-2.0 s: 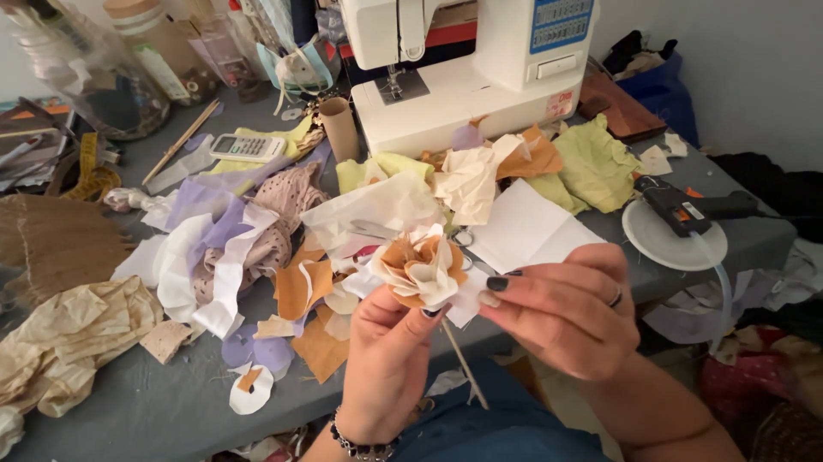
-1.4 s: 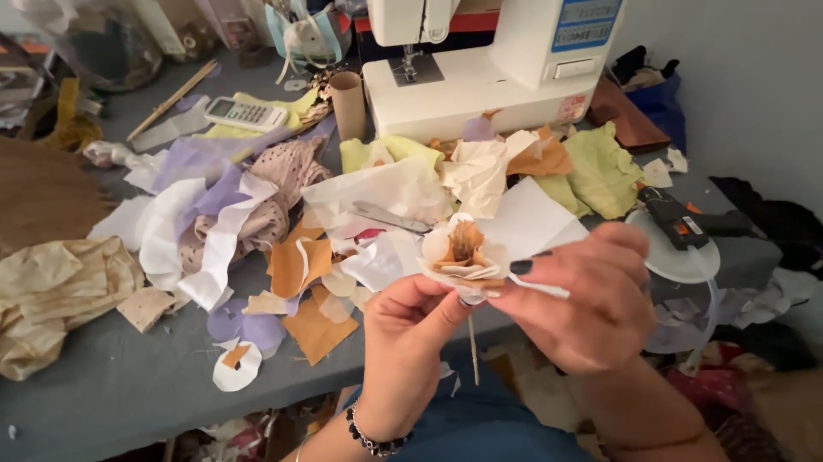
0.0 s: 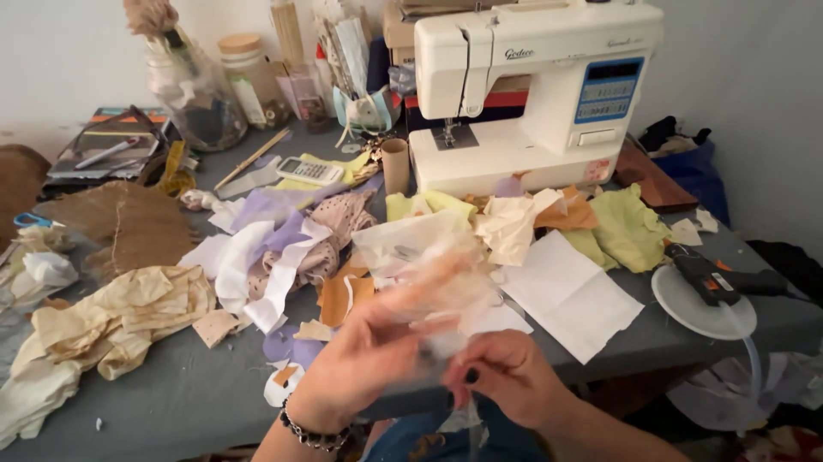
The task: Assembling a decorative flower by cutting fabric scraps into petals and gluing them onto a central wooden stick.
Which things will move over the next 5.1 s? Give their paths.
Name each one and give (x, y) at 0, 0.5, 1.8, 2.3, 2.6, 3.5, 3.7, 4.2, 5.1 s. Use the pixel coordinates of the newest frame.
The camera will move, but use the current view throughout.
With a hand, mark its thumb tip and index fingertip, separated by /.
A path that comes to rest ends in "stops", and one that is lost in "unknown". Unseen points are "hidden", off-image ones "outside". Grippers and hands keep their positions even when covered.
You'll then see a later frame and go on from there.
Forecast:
white and orange fabric flower on a wooden stick: (444, 293) (453, 162) (459, 109) (474, 118) (467, 114) (478, 120) stops
left hand: (427, 351)/(454, 290) (387, 230)/(388, 233) (461, 148)/(462, 149) (473, 159)/(477, 162) (467, 156)/(472, 157) (479, 168)/(477, 163) (478, 168)/(478, 162) (477, 164)/(474, 161) (487, 168)/(475, 166)
right hand: (470, 376)/(455, 373) (457, 218)/(449, 213) (486, 134)/(496, 124) (495, 135)/(498, 139) (494, 136)/(497, 140) (490, 141)/(509, 134) (491, 142)/(503, 148) (486, 146)/(495, 150) (496, 138)/(499, 132)

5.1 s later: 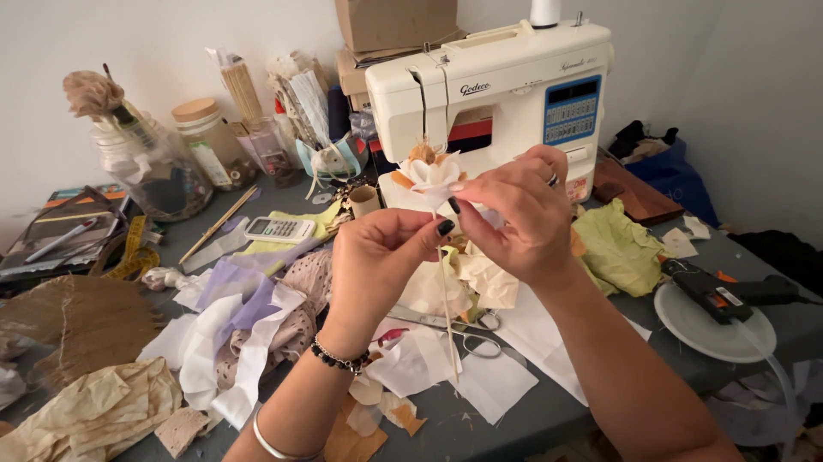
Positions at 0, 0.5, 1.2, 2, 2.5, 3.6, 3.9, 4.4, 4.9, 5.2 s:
white and orange fabric flower on a wooden stick: (428, 177) (428, 175) (431, 179) (426, 182) (396, 181) (381, 177) (422, 129) (409, 131) (392, 157) (388, 167)
left hand: (452, 226)/(440, 223) (447, 224)/(436, 221) (454, 230)/(441, 223) (452, 233)/(441, 226) (419, 219)/(411, 212) (409, 214)/(409, 214) (413, 207)/(398, 175) (403, 196)/(378, 189) (393, 200)/(399, 213) (382, 197)/(395, 219)
right hand: (457, 195)/(457, 190) (460, 199)/(475, 191) (448, 209)/(462, 204) (450, 204)/(470, 209) (460, 221)/(469, 220) (420, 240)/(423, 219) (422, 223)/(418, 215) (412, 237)/(410, 228) (404, 248)/(403, 241) (402, 250)/(401, 244)

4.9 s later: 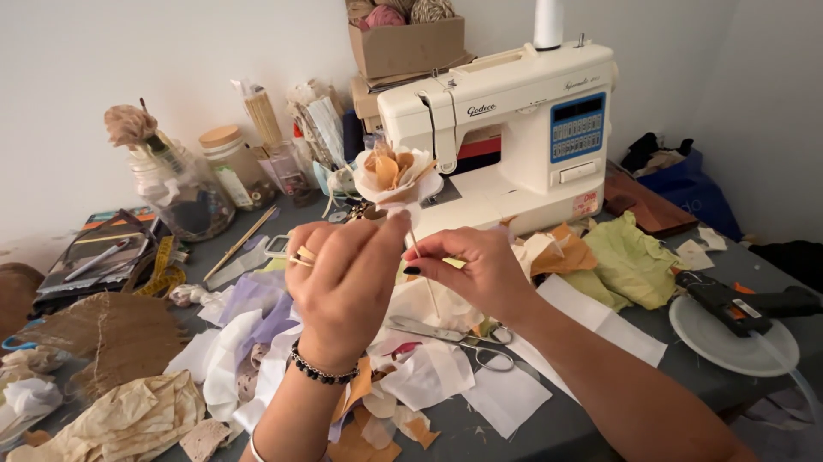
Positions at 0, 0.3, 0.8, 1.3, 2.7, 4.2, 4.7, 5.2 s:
white and orange fabric flower on a wooden stick: (396, 178) (393, 188) (378, 184) (379, 174) (397, 160) (351, 147) (291, 126) (283, 136)
metal scissors: (460, 339) (460, 339) (460, 339) (460, 339) (460, 339) (467, 333) (481, 315) (497, 236)
crumpled cream fabric scrap: (531, 252) (531, 252) (531, 252) (531, 252) (531, 252) (531, 252) (493, 282) (520, 313)
left hand: (396, 218)/(402, 230) (385, 216)/(398, 236) (381, 210)/(386, 229) (378, 207)/(384, 218) (273, 178)/(240, 171) (349, 202)/(348, 181) (312, 196)/(316, 180) (307, 196)/(321, 182)
right hand: (411, 263)/(410, 257) (408, 266)/(407, 260) (403, 273)/(405, 267) (404, 273)/(407, 267) (413, 269)/(408, 259) (503, 353)/(487, 335) (513, 323)/(513, 313) (530, 272)/(530, 281)

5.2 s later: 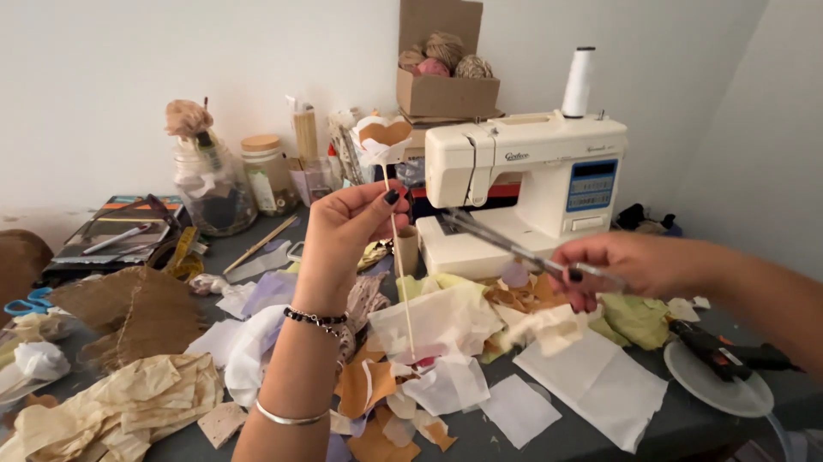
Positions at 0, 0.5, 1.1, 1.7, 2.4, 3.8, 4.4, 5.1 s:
white and orange fabric flower on a wooden stick: (382, 144) (406, 154) (411, 167) (417, 171) (392, 144) (463, 180) (463, 176) (469, 182)
metal scissors: (534, 258) (523, 247) (524, 244) (523, 246) (476, 297) (468, 325) stops
crumpled cream fabric scrap: (545, 329) (561, 394) (547, 375) stops
left hand: (394, 196)/(401, 187) (407, 203)/(415, 200) (403, 204)/(411, 199) (398, 205)/(406, 205) (405, 198)/(410, 188) (463, 237)/(471, 232) (427, 221)/(442, 207) (415, 214)/(435, 211)
right hand: (564, 290)/(561, 299) (564, 271)/(555, 298) (549, 264)/(551, 292) (547, 271)/(550, 296) (501, 320)/(490, 302) (483, 187)/(487, 189) (494, 180)/(492, 181) (488, 186)/(472, 170)

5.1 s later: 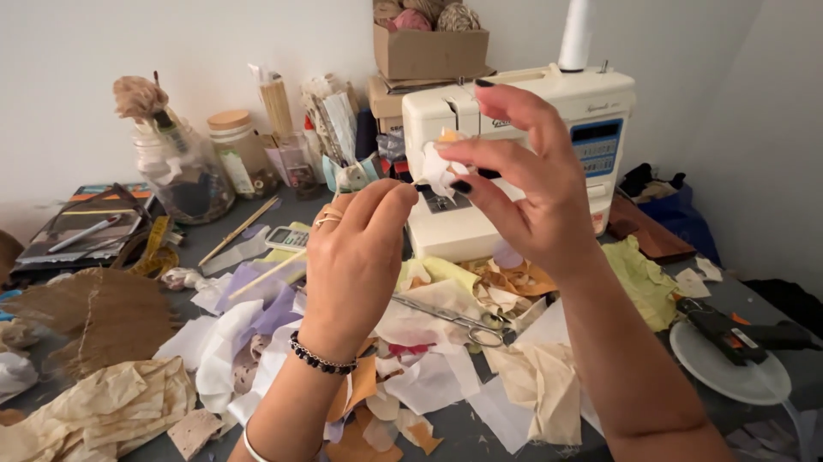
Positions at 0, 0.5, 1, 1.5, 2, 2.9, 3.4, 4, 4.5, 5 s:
white and orange fabric flower on a wooden stick: (445, 164) (436, 163) (434, 163) (419, 174) (423, 175) (434, 178) (425, 174) (426, 173) (440, 171) (431, 171)
left hand: (386, 204)/(409, 200) (391, 194)/(409, 190) (384, 194)/(410, 201) (422, 204)/(393, 209) (390, 204)/(395, 215) (410, 215)/(410, 217) (408, 205)/(405, 206) (403, 207)/(411, 211) (418, 219)/(416, 223) (388, 204)/(396, 160)
right hand: (467, 170)/(446, 150) (468, 168)/(460, 152) (462, 175)/(453, 164) (443, 192)/(437, 189) (440, 200)/(435, 183) (450, 189)/(455, 190) (435, 188)/(440, 184) (434, 189)/(428, 180) (450, 178)/(449, 172) (449, 193)/(444, 178)

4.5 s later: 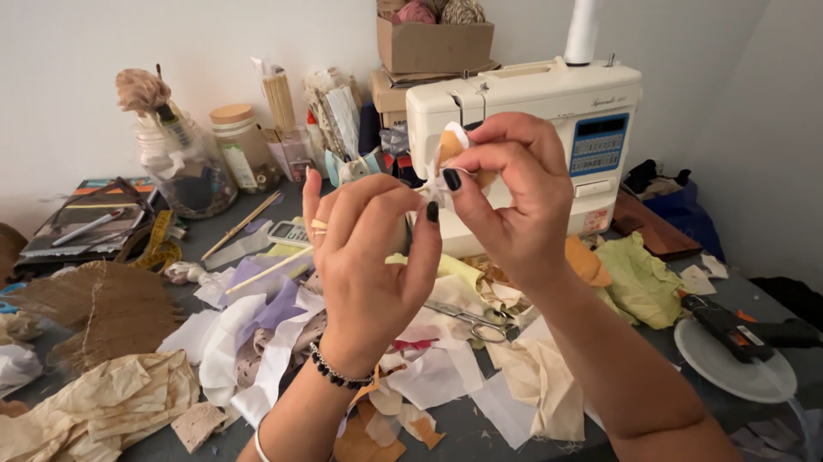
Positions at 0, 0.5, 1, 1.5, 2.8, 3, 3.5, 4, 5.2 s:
white and orange fabric flower on a wooden stick: (447, 162) (439, 161) (437, 171) (437, 175) (449, 168) (445, 166) (409, 154) (419, 162) (404, 162)
left hand: (425, 210)/(423, 214) (395, 194)/(404, 149) (408, 203)/(418, 196) (414, 218)/(426, 202) (439, 224)/(446, 222) (438, 224)/(442, 230) (413, 207)/(436, 207) (421, 214)/(433, 216) (411, 205)/(430, 216)
right hand: (458, 169)/(456, 163) (457, 184)/(452, 169) (449, 194)/(444, 177) (443, 198)/(445, 185) (469, 183)/(467, 175) (515, 149)/(517, 145) (454, 191)/(464, 184) (447, 205)/(453, 193) (462, 192)/(480, 202)

